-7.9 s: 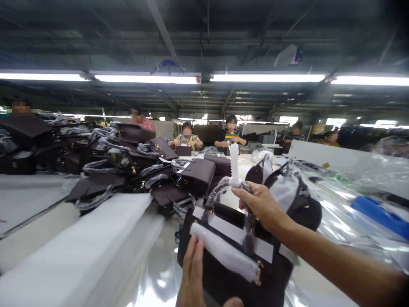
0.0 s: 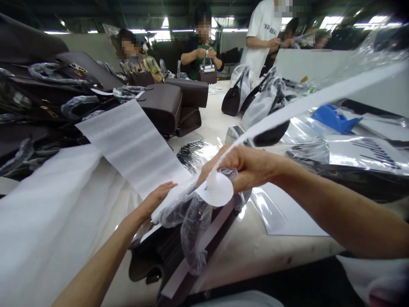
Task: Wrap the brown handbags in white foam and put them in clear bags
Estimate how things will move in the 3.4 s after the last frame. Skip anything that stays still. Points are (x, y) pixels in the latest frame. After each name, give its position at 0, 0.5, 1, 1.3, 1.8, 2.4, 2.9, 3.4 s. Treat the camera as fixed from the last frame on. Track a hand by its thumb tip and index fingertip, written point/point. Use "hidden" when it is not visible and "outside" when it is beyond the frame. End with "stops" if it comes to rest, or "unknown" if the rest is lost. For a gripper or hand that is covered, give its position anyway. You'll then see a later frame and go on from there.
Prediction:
brown handbag with plastic-covered handles and white tag: (189, 239) (184, 240) (198, 209) (201, 194) (201, 194) (201, 194) (183, 234) (184, 241)
white foam sheet: hidden (142, 161) (144, 166) (131, 149) (128, 128) (115, 163) (166, 173) (170, 184)
right hand: (214, 205)/(204, 201) (204, 192)/(201, 193) (242, 193)/(183, 170) (156, 82)/(154, 78) (74, 14)/(104, 80) (292, 160)/(287, 182) (202, 223)/(200, 185) (198, 218)/(208, 187)

